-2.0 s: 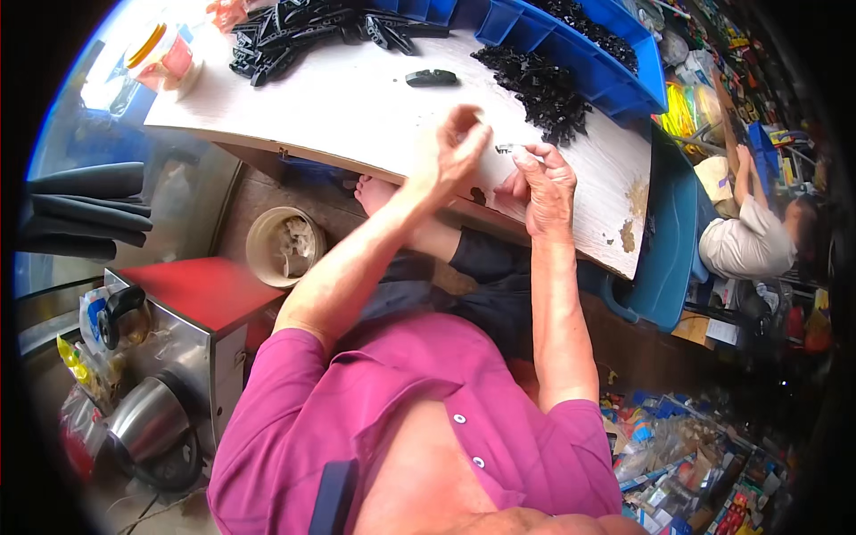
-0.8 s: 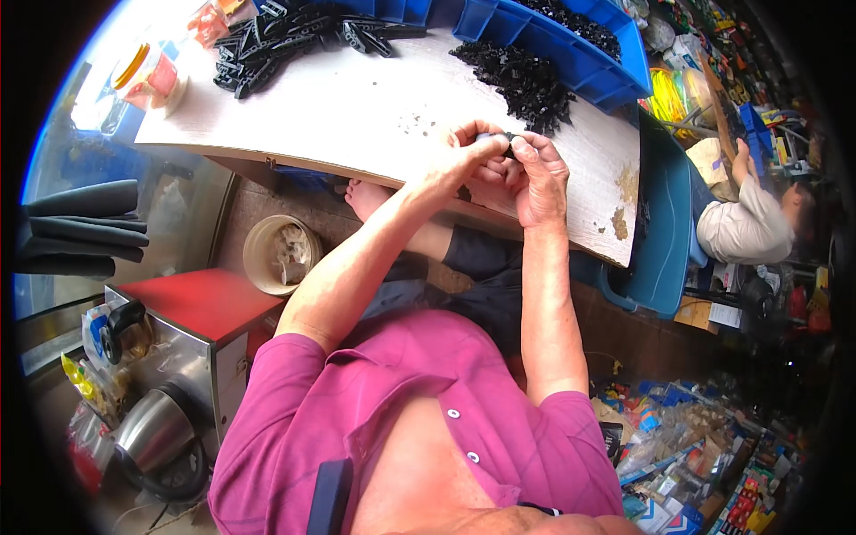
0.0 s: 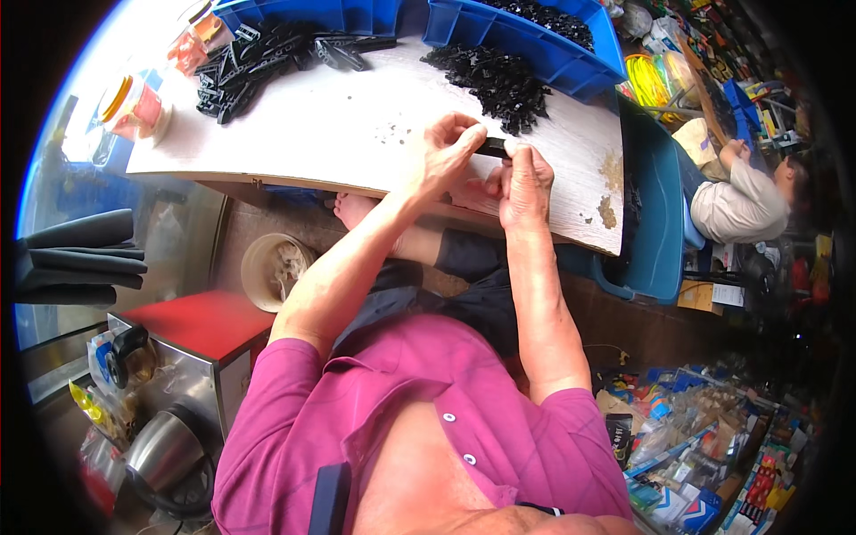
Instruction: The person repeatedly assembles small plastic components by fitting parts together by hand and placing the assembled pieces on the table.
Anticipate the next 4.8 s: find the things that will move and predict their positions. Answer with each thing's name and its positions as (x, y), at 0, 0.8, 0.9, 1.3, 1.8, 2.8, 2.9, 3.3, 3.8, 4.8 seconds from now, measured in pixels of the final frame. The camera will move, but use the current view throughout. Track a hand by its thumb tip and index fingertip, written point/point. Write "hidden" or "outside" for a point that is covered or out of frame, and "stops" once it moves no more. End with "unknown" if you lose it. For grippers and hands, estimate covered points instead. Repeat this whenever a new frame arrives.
black oblong plastic housing: hidden hidden hidden hidden hidden (397, 74) (397, 74) (393, 80) (436, 117) (490, 146)
left hand: (480, 132)/(479, 132) (493, 129)/(494, 126) (499, 135)/(500, 134) (495, 139)/(496, 137) (363, 78)/(370, 55) (384, 91)/(390, 68) (389, 86)/(392, 66) (392, 87)/(384, 70) (442, 128)/(438, 110) (489, 135)/(493, 141)
right hand: (511, 142)/(508, 159) (524, 138)/(522, 136) (517, 139)/(514, 136) (522, 138)/(519, 138) (521, 147)/(522, 148) (521, 145)/(523, 145) (521, 144)/(523, 145) (522, 145)/(522, 145) (529, 138)/(525, 137) (506, 138)/(507, 139)

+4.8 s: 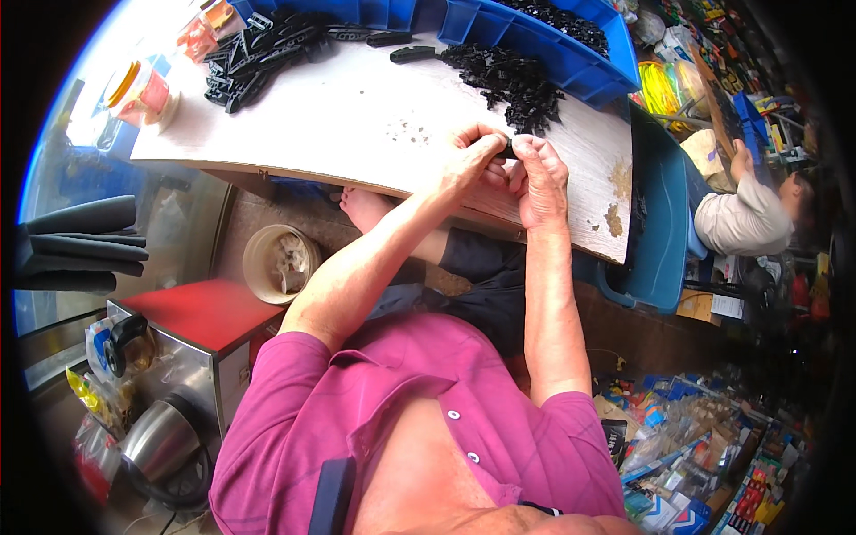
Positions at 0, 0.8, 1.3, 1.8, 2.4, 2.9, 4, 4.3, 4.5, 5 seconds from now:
black oblong plastic housing: (412, 53) (412, 53) (412, 53) (412, 53) (412, 53) (412, 53) (424, 63) (437, 78) (448, 102) (463, 119)
small black plastic insert with spring: hidden hidden hidden hidden (496, 99) (522, 149) (522, 150) (526, 148) stops
left hand: (504, 138)/(508, 144) (509, 160)/(515, 147) (505, 141)/(508, 143) (503, 139)/(505, 137) (485, 95)/(482, 90) (519, 146)/(522, 143) (420, 63)/(409, 59) (429, 87)/(420, 78) (441, 109)/(432, 97) (459, 128)/(457, 117)
right hand: (521, 142)/(521, 143) (524, 150)/(525, 146) (521, 143)/(520, 144) (523, 145)/(513, 154) (637, 186)/(622, 192) (535, 144)/(530, 143) (539, 151)/(538, 152) (542, 151)/(539, 151) stops

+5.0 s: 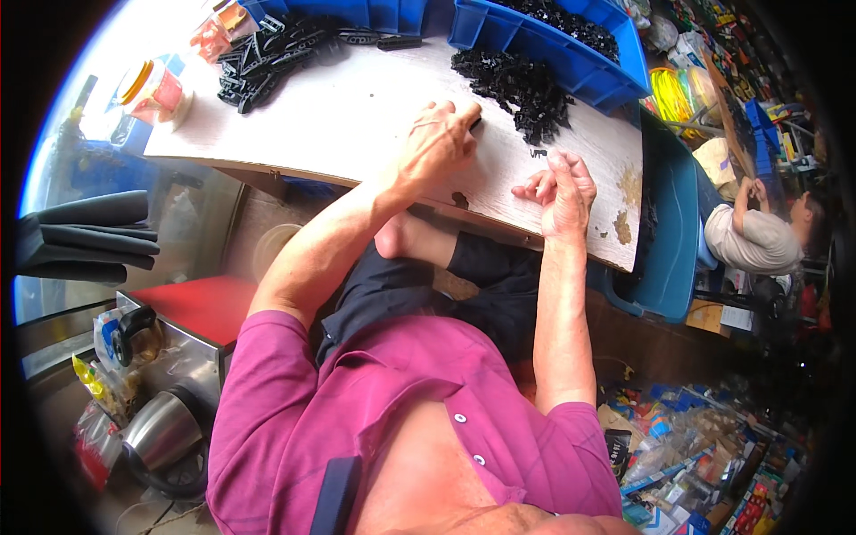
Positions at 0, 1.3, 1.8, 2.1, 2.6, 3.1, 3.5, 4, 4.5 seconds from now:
black oblong plastic housing: (472, 123) (499, 165) (500, 161) (507, 171) (501, 168) (561, 174) hidden hidden hidden
small black plastic insert with spring: (539, 152) (518, 160) hidden hidden hidden hidden hidden hidden hidden
small black plastic insert with spring: hidden hidden hidden hidden hidden hidden hidden (521, 137) (535, 148)
left hand: (468, 133)/(466, 121) (513, 173)/(511, 155) (515, 168)/(513, 156) (509, 151)/(510, 155) (499, 153)/(500, 156) (526, 147)/(518, 131) (527, 133)/(531, 123) (518, 127)/(521, 122) (531, 154)/(527, 143)
right hand: (555, 155)/(552, 155) (532, 162)/(532, 160) (526, 160)/(529, 160) (524, 161)/(526, 161) (517, 156)/(508, 166) (586, 176)/(575, 193) (644, 201)/(628, 206) (560, 156)/(557, 159) (543, 149)/(542, 153)

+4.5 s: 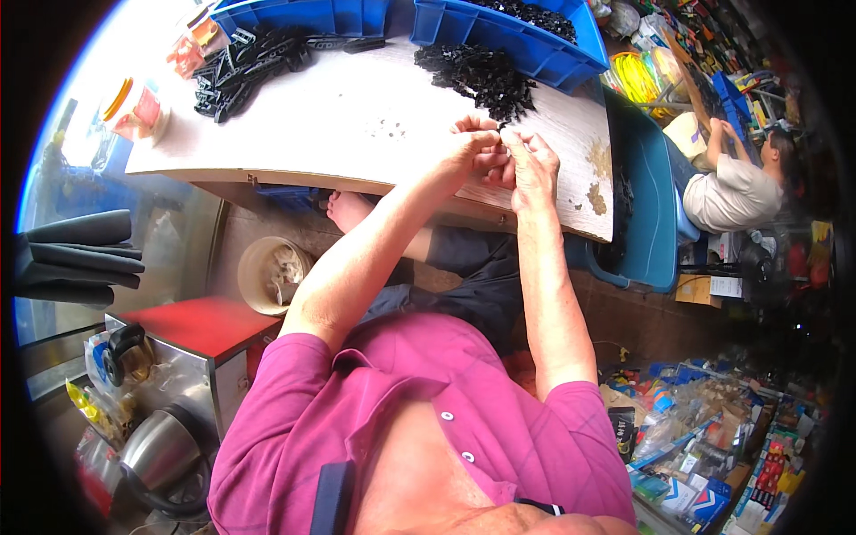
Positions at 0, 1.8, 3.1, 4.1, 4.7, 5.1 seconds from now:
black oblong plastic housing: (364, 44) (395, 69) (445, 132) (480, 140) (483, 143) (489, 150)
left hand: (497, 136)/(493, 126) (393, 77)/(389, 63) (432, 136)/(428, 126) (489, 145)/(488, 138) (477, 129)/(476, 136) (483, 130)/(481, 130)
right hand: (509, 129)/(508, 134) (514, 140)/(514, 140) (521, 140)/(520, 139) (505, 139)/(508, 138) (496, 135)/(491, 144) (508, 138)/(497, 152)

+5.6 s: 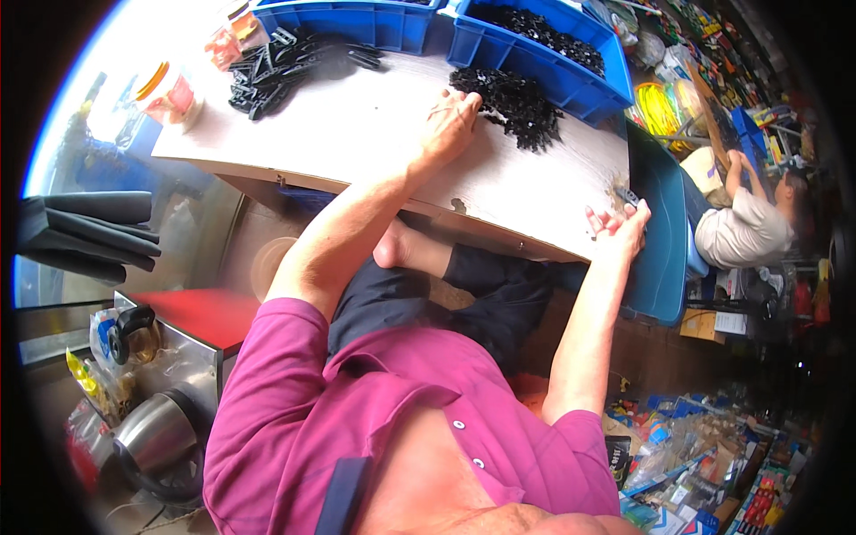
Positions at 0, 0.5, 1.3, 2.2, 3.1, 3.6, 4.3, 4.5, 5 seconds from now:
black oblong plastic housing: hidden hidden hidden (379, 98) (416, 127) (443, 138) (439, 144) (461, 149) (489, 164)
left hand: (469, 115)/(473, 109) (509, 149)/(504, 156) (507, 150)/(504, 156) (372, 112)/(376, 97) (411, 140)/(403, 133) (442, 154)/(438, 139) (429, 143)/(433, 127) (455, 161)/(451, 146) (503, 173)/(501, 159)
right hand: (643, 198)/(625, 205) (523, 158)/(522, 155) (518, 154)/(517, 151) (527, 156)/(526, 161) (529, 158)/(528, 161) (531, 158)/(529, 162) (528, 155)/(524, 159) (522, 155)/(517, 155) (517, 158)/(515, 158)

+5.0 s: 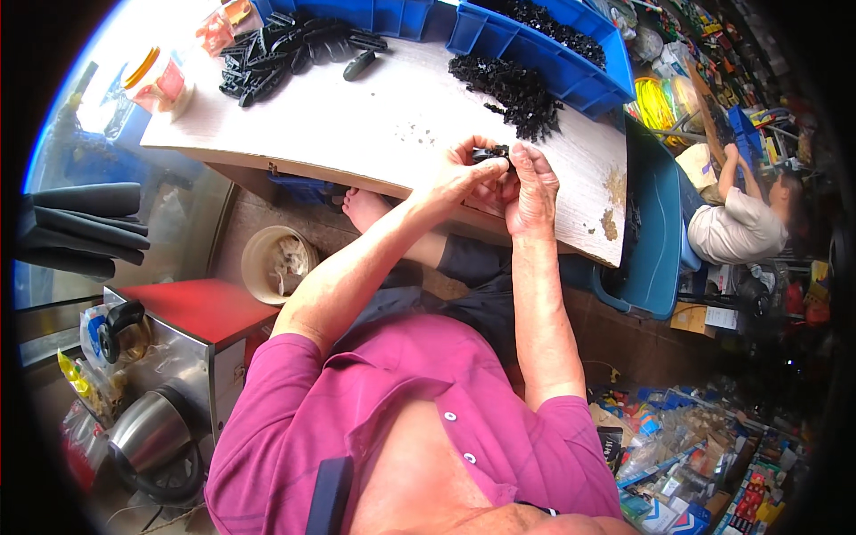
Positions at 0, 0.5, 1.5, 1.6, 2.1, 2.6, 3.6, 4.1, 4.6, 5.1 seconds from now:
black oblong plastic housing: (358, 64) (358, 64) (358, 64) (358, 64) (358, 64) (384, 71) (484, 151) (493, 155) (503, 157) hidden
left hand: (504, 164)/(502, 150) (497, 147)/(496, 150) (502, 157)/(505, 151) (503, 148)/(504, 147) (508, 151)/(507, 153) (377, 71)/(367, 72) (495, 162)/(497, 144) (488, 143)/(487, 146) (499, 139)/(498, 137) (489, 114)/(492, 112)
right hand: (518, 149)/(517, 149) (513, 148)/(510, 150) (597, 179)/(589, 184) (566, 170)/(564, 170) (522, 166)/(522, 161) (534, 162)/(531, 163) (510, 152)/(512, 151) (508, 149)/(505, 153) (522, 152)/(514, 169) (627, 184)/(611, 190)

